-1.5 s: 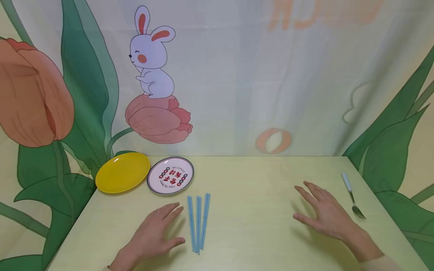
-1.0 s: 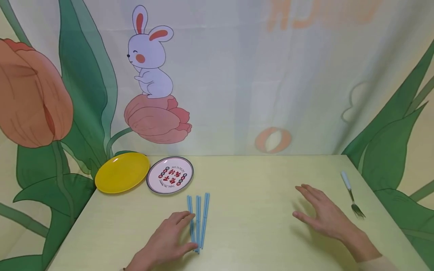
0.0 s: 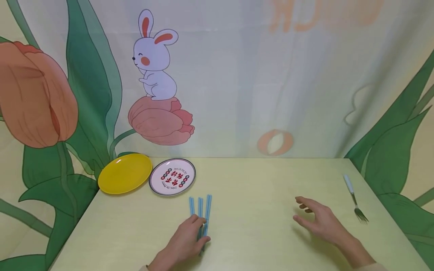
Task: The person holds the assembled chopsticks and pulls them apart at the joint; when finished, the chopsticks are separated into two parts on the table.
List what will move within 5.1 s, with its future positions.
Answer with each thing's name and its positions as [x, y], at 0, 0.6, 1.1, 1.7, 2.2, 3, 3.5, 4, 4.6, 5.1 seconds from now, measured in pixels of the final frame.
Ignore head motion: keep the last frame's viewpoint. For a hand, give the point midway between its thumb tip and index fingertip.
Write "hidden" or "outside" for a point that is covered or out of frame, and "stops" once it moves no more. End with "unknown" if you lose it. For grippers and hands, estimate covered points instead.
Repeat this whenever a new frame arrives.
right hand: [288, 201] [289, 202] [288, 202] [287, 201] [288, 202] [287, 205] [283, 208] [276, 209] [269, 209] [255, 208]

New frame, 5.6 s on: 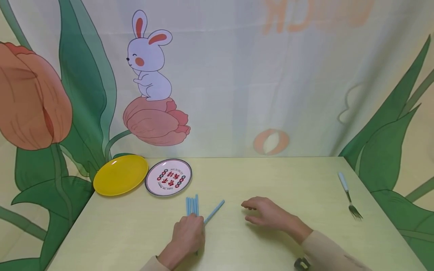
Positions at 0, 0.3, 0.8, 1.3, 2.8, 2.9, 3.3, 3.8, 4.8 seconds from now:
blue chopstick handle half: [215, 211] [221, 212] [232, 216] [233, 214] hidden [272, 195] [272, 197] [271, 198] [274, 205]
blue chopstick tip half: hidden [208, 221] [213, 220] [216, 215] hidden hidden [201, 200] [206, 199] [214, 200]
left hand: [200, 223] [201, 220] [207, 214] [214, 209] unknown
right hand: [242, 206] [238, 206] [231, 207] [230, 209] unknown

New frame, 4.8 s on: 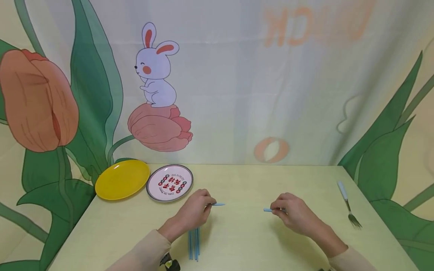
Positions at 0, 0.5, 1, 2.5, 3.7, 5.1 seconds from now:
blue chopstick handle half: [274, 211] [276, 214] [277, 221] [274, 234] [274, 240] [271, 246]
blue chopstick tip half: [215, 205] [219, 203] [222, 207] [225, 214] stops
left hand: [215, 199] [218, 200] [221, 202] [224, 207] stops
right hand: [267, 205] [269, 210] [269, 217] [266, 228] [266, 234] [264, 239]

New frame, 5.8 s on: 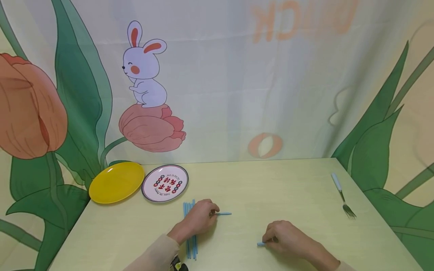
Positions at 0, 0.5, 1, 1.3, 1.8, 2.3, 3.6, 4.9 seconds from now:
blue chopstick tip half: [196, 245] [196, 245] [196, 245] [196, 245] [196, 245] [196, 245] hidden [193, 224]
left hand: [218, 207] [214, 212] [208, 221] [205, 223] [201, 226] [198, 227] [192, 227] [191, 222]

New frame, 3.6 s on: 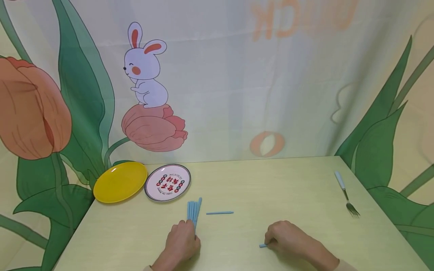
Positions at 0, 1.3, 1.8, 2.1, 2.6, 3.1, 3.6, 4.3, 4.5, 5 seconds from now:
blue chopstick handle half: [198, 210] [203, 203] [208, 198] [214, 195] [224, 194] [231, 194] [236, 193] [239, 196] stops
blue chopstick tip half: hidden [194, 223] [195, 215] [198, 211] [204, 204] [208, 200] [213, 196] [215, 198] stops
left hand: [194, 226] [193, 221] [194, 214] [195, 210] [200, 202] [205, 196] [210, 192] [212, 194] stops
right hand: [263, 238] [264, 234] [262, 221] [260, 215] [256, 202] [253, 195] [246, 190] [240, 191] [239, 191] [236, 193]

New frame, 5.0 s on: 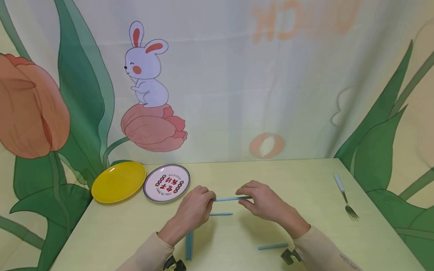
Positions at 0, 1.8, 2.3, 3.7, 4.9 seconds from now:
blue chopstick handle half: [241, 198] hidden [272, 198] [270, 207] [268, 217]
blue chopstick tip half: [218, 200] [190, 197] [198, 198] [208, 200] [214, 202]
left hand: [214, 196] [189, 193] [199, 195] [208, 195] [214, 197]

